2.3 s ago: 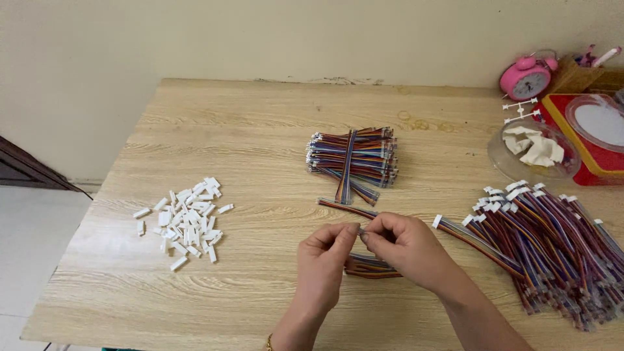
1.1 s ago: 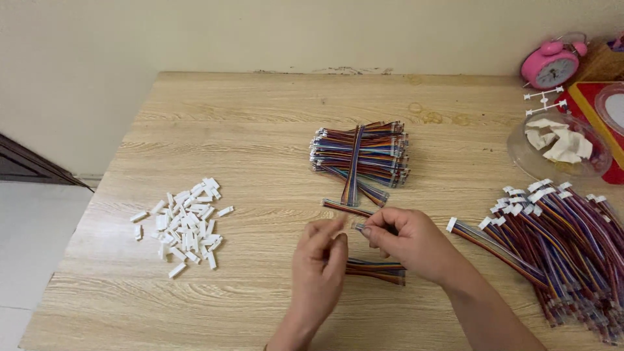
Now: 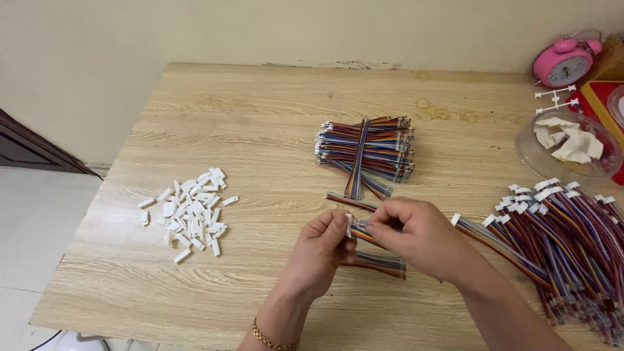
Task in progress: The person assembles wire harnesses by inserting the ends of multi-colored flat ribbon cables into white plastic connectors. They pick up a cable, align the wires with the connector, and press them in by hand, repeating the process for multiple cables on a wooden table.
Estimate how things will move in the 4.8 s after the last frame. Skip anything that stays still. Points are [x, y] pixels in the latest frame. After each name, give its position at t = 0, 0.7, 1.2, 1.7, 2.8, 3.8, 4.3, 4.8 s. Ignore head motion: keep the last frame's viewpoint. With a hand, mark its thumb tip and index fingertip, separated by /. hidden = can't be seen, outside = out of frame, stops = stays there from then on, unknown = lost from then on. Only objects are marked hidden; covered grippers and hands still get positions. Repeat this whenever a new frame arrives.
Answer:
multi-colored ribbon cable with white connector: [388, 239] [391, 237] [392, 230] [392, 232] [398, 233] [401, 231] stops
left hand: [343, 214]/[352, 224] [344, 217]/[348, 230] [349, 217]/[356, 222] [349, 215]/[359, 228] [345, 214]/[355, 224] [349, 216]/[359, 226] [354, 220]/[363, 223] [359, 221]/[365, 223]
right hand: [371, 229]/[375, 233] [372, 233]/[378, 233] [371, 228]/[378, 226] [371, 230]/[377, 226] [367, 227]/[375, 223] [371, 227]/[376, 220] [375, 226]/[380, 225] [372, 226]/[377, 220]

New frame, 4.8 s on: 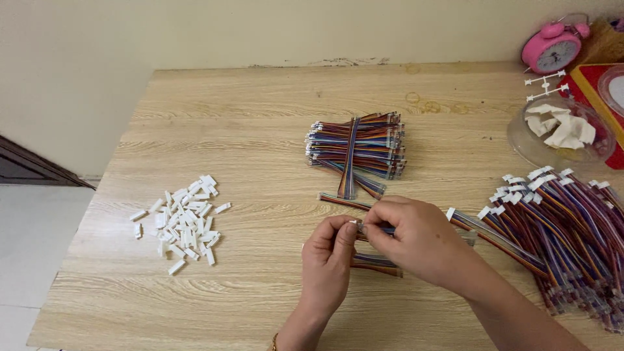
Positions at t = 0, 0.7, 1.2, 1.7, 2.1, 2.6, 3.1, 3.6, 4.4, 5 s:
multi-colored ribbon cable with white connector: [398, 234] [398, 235] [386, 232] [357, 237] [365, 255] stops
multi-colored ribbon cable: [350, 158] [350, 158] [350, 158] [350, 158] [352, 156] [332, 174] [342, 180] [337, 194] [359, 211] [384, 219]
left hand: [352, 225]/[359, 226] [354, 227]/[359, 235] [338, 221]/[346, 232] [317, 230]/[322, 234] [317, 245]/[310, 237] [344, 212]/[345, 205] [352, 204]/[361, 205] [354, 205]/[362, 215] [325, 194]/[333, 203] [347, 205]/[355, 211]
right hand: [366, 230]/[370, 223] [364, 238]/[368, 230] [349, 235]/[355, 230] [356, 216]/[356, 215] [341, 191]/[369, 201] [351, 212]/[358, 212] [372, 218]/[367, 218] [384, 216]/[378, 225] [388, 217]/[387, 200] [359, 217]/[353, 218]

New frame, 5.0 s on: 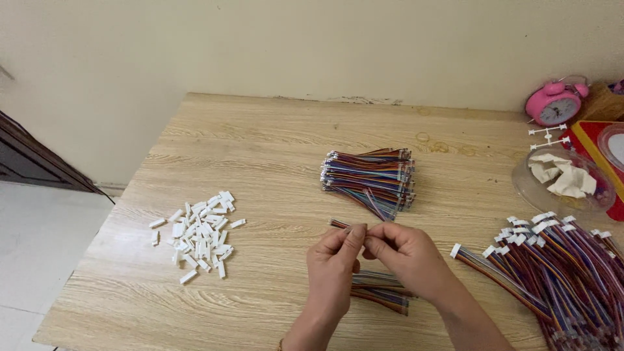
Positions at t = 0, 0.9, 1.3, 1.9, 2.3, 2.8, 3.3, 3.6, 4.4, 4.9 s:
multi-colored ribbon cable: [395, 244] [410, 249] [411, 245] [412, 248] [385, 247] [407, 245] [405, 248] [410, 248] [416, 252] [415, 255]
white plastic connector: hidden hidden hidden hidden hidden hidden [350, 254] [363, 258] [352, 248] [354, 250]
left hand: [358, 228]/[366, 235] [364, 239]/[370, 239] [349, 233]/[365, 235] [354, 237]/[361, 246] [333, 237]/[341, 239] [243, 226]/[243, 219] [353, 258]/[354, 255] [351, 247]/[354, 248] [346, 248]/[352, 234] [347, 251]/[355, 237]
right hand: [368, 241]/[362, 241] [375, 244]/[368, 243] [369, 243]/[368, 249] [368, 249]/[368, 255] [348, 247]/[350, 253] [372, 243]/[371, 250] [368, 245]/[363, 250] [368, 247]/[364, 252] [372, 260]/[378, 266] [374, 265]/[377, 269]

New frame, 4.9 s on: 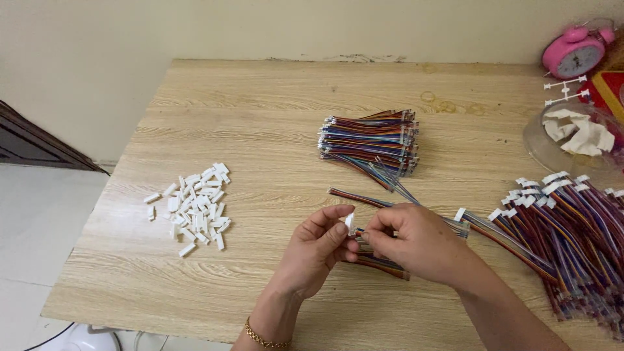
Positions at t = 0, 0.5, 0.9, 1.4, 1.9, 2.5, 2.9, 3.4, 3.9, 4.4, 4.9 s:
multi-colored ribbon cable: [411, 226] [417, 225] [419, 224] [419, 223] [424, 224] [422, 224] [419, 221] [416, 223] [415, 224] [365, 219] [365, 213]
white plastic connector: [349, 223] [351, 223] [352, 223] [352, 223] [358, 226] [358, 220] [356, 220] [354, 220] [354, 220] [305, 216] [309, 206]
left hand: [342, 224]/[351, 210] [348, 227]/[352, 212] [348, 225]/[352, 211] [349, 227]/[351, 212] [356, 231]/[358, 216] [355, 225]/[360, 211] [353, 224]/[359, 210] [348, 222]/[354, 209] [354, 226]/[359, 212] [301, 221]/[305, 206] [324, 218]/[322, 208]
right hand: [369, 237]/[373, 241] [373, 236]/[379, 237] [373, 235]/[382, 239] [375, 234]/[377, 241] [373, 235]/[379, 234] [368, 231]/[375, 229] [368, 230]/[372, 224] [360, 237]/[363, 228] [363, 234]/[371, 237] [415, 209]/[407, 194] [405, 208]/[401, 214]

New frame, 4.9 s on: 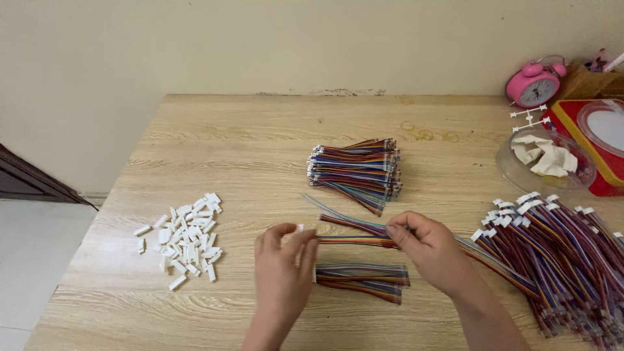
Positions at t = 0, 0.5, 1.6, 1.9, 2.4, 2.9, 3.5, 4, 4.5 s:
multi-colored ribbon cable: [353, 235] [349, 237] [349, 236] [360, 242] [365, 246] [370, 254] stops
white plastic connector: [299, 230] [297, 238] [296, 217] [312, 223] [326, 225] [338, 230] hidden hidden hidden
left hand: [314, 241]/[312, 231] [374, 245]/[373, 236] [316, 222]/[321, 237] [342, 231]/[348, 239] [337, 229]/[340, 235] [347, 235]/[352, 242] [345, 233]/[357, 238] [344, 231]/[352, 242] [342, 232]/[347, 239]
right hand: [391, 229]/[387, 235] [380, 235]/[374, 244] [395, 241]/[390, 239] [352, 239]/[348, 228] [363, 242]/[366, 249] [369, 245]/[376, 254] [362, 237]/[368, 244] [363, 241]/[371, 248] [358, 242]/[360, 243]

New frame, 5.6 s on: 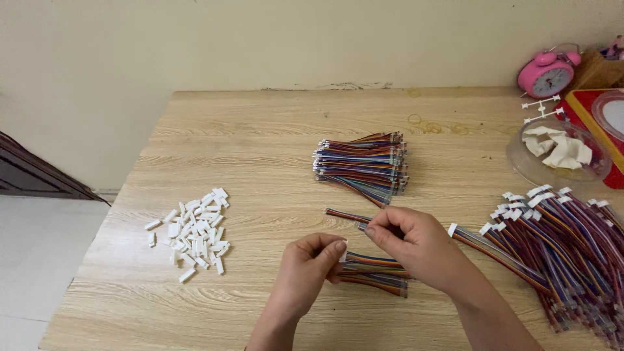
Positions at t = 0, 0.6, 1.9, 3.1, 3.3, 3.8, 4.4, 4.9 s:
multi-colored ribbon cable: [387, 258] [389, 249] [394, 247] [396, 248] [400, 249] [400, 250] [403, 249] [406, 244]
white plastic connector: [343, 252] [344, 236] [347, 237] [350, 238] [350, 238] [353, 238] [353, 243] [349, 244]
left hand: [341, 242]/[346, 246] [335, 226]/[344, 240] [337, 230]/[349, 239] [346, 236]/[355, 237] [347, 235]/[356, 236] [350, 236]/[359, 240] [351, 238]/[359, 240] [345, 239]/[355, 239]
right hand: [370, 232]/[372, 237] [364, 241]/[370, 246] [364, 242]/[374, 241] [367, 242]/[377, 243] [366, 246]/[373, 241] [369, 246]/[375, 242] [368, 242]/[372, 239] [360, 242]/[366, 240]

